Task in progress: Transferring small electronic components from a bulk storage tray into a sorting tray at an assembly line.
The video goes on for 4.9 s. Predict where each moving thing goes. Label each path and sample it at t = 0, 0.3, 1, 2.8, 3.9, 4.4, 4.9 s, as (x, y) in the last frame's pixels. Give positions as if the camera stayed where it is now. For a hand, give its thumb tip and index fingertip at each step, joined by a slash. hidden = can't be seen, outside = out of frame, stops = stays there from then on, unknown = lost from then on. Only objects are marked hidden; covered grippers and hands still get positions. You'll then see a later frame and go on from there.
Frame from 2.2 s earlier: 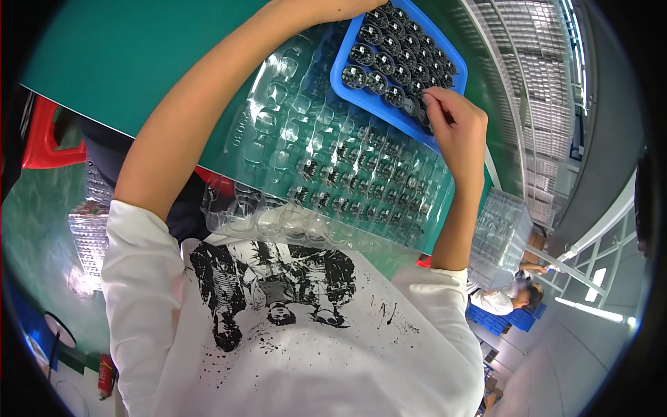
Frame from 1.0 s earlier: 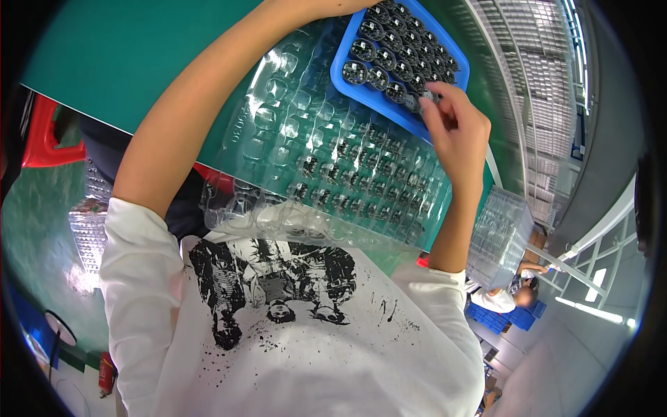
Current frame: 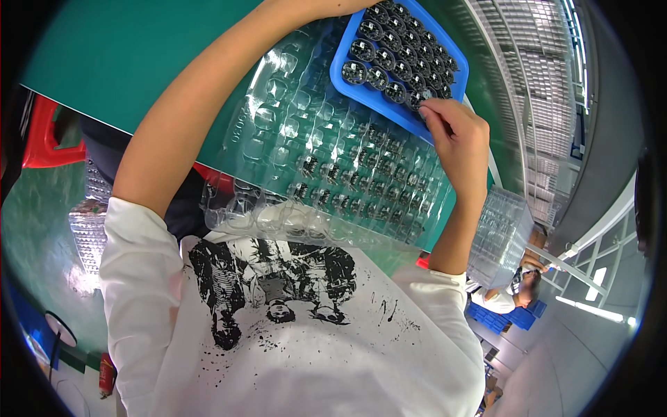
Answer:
small round black circuit board: (310, 165) (310, 165) (310, 169) (426, 103) hidden hidden hidden
small round black circuit board: (300, 192) (300, 192) (300, 192) (300, 192) (437, 122) (428, 118) (422, 117)
right hand: (427, 111)/(427, 104) (424, 110)/(425, 104) (321, 182)/(321, 165) (433, 100)/(434, 96) (445, 124)/(447, 121) (435, 120)/(438, 115) (428, 121)/(432, 117)

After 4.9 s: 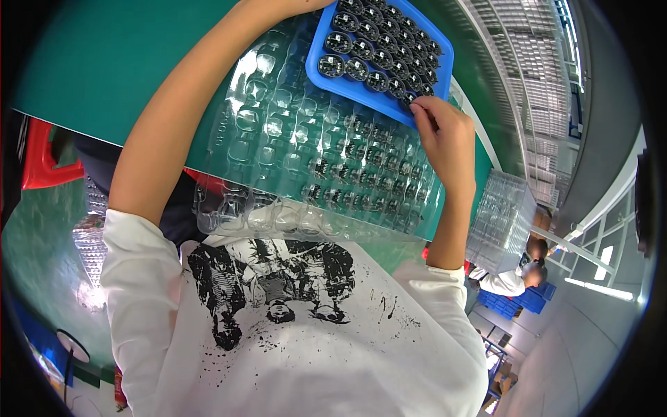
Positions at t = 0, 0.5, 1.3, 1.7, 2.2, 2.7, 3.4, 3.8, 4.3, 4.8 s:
blue plastic tray of round components: (381, 53) (381, 53) (381, 53) (380, 53) (384, 74) (388, 74) (387, 69) (379, 58) stops
small round black circuit board: (411, 104) (421, 103) (424, 101) (417, 101) hidden hidden (433, 203) (442, 137) (427, 111) (422, 110)
right hand: (417, 108)/(420, 104) (422, 101)/(427, 95) (424, 97)/(428, 86) (416, 108)/(421, 97) (433, 216)/(435, 209) (430, 220)/(435, 211) (436, 206)/(442, 210) (447, 142)/(444, 131) (434, 115)/(436, 112) (431, 114)/(433, 112)

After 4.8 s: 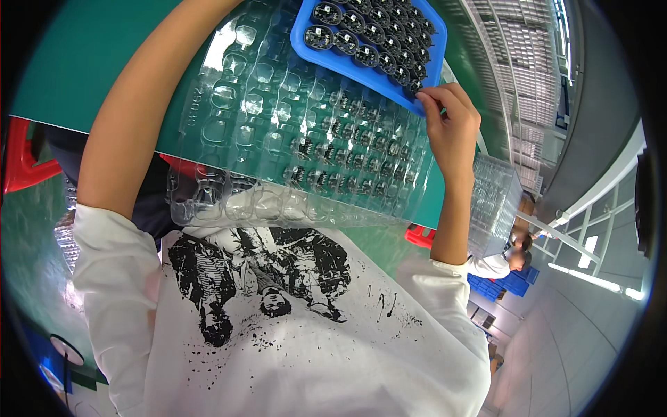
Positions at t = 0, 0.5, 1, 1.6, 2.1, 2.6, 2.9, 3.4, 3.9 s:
small round black circuit board: (414, 90) (413, 90) (413, 91) (411, 91) (446, 101) (381, 112) (391, 97) (371, 97) (351, 101)
gray cylindrical socket base: (413, 91) (413, 91) (413, 91) (411, 92) (451, 100) (412, 107) (372, 92) (384, 97) (357, 92)
left hand: outside outside outside outside outside (356, 135)/(383, 87) (347, 131)/(370, 73) (356, 124)/(395, 78) (337, 100)/(355, 64)
right hand: (423, 95)/(425, 92) (423, 96)/(425, 93) (423, 94)/(423, 95) (421, 92)/(421, 92) (456, 103)/(444, 104) (399, 122)/(414, 114) (388, 121)/(416, 107) (370, 121)/(395, 107) (342, 138)/(372, 116)

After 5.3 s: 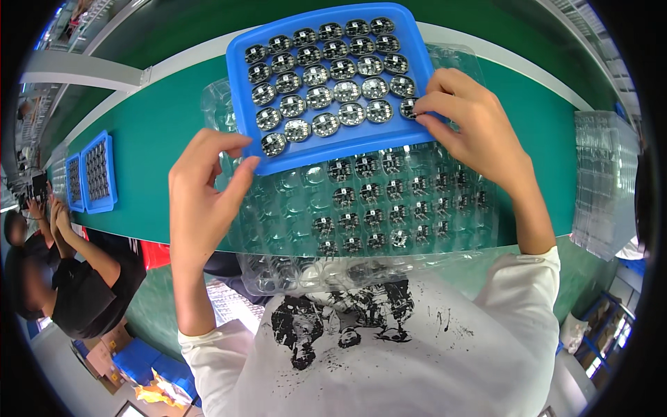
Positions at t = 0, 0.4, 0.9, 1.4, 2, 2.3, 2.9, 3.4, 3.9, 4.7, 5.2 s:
left hand: (245, 162)/(242, 144) (269, 156)/(265, 144) (273, 153)/(263, 142) (298, 144)/(276, 123) (309, 136)/(288, 118) (318, 92)/(313, 72) (373, 16)/(391, 20) (377, 22)/(392, 29) (386, 41)/(399, 45) (392, 69)/(380, 61) (389, 89)/(393, 78)
right hand: (428, 120)/(426, 109) (421, 117)/(419, 108) (413, 122)/(417, 106) (389, 125)/(405, 104) (378, 114)/(390, 85) (440, 3)/outside (479, 7)/(469, 8) (480, 11)/(472, 20) (480, 11)/(471, 18) stops

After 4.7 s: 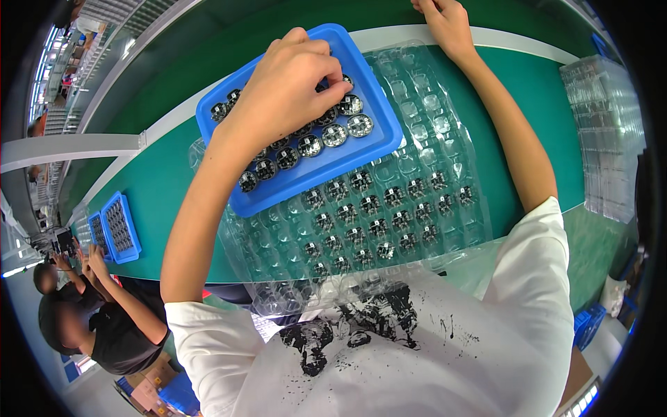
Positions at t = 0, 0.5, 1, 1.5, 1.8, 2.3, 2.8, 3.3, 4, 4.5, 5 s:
blue plastic tray of round components: (299, 119) (299, 119) (299, 119) (299, 119) (299, 119) (299, 119) (283, 120) (271, 126) (253, 29) (251, 41) (234, 61)
left hand: (342, 89)/(329, 85) (339, 111)/(339, 99) (348, 110)/(337, 105) (344, 126)/(363, 123) (344, 123)/(370, 115) (204, 114)/(199, 124) (182, 130)/(184, 145) (183, 131)/(184, 141) (182, 130)/(187, 140) (188, 124)/(192, 131) (179, 130)/(190, 133)
right hand: outside/(419, 4) outside/(418, 3) outside/(417, 3) outside/(418, 3) outside/(419, 4) (412, 0)/(412, 2) (380, 73)/(394, 77) (370, 75)/(374, 81) outside outside outside

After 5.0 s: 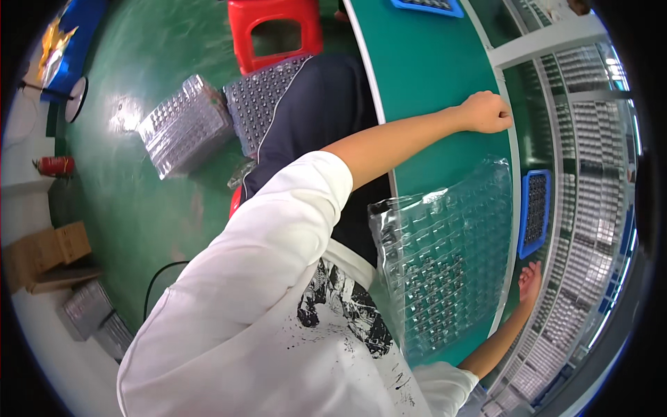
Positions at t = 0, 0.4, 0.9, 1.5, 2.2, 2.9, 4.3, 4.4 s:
blue plastic tray of round components: (536, 212) (536, 212) (536, 212) (536, 212) (538, 190) (530, 177) (514, 141) (514, 141)
left hand: (505, 122)/(494, 124) (516, 117)/(506, 120) (505, 99)/(488, 105) (504, 101)/(489, 106) (510, 154)/(525, 145) (514, 163)/(518, 147) (335, 168)/(311, 168) (328, 166)/(308, 161)
right hand: (540, 260)/(530, 262) (536, 281)/(532, 280) (516, 314)/(507, 312) (507, 319)/(501, 312) (507, 315)/(498, 309) (503, 317)/(495, 311) (499, 310)/(493, 306) (500, 308)/(493, 304)

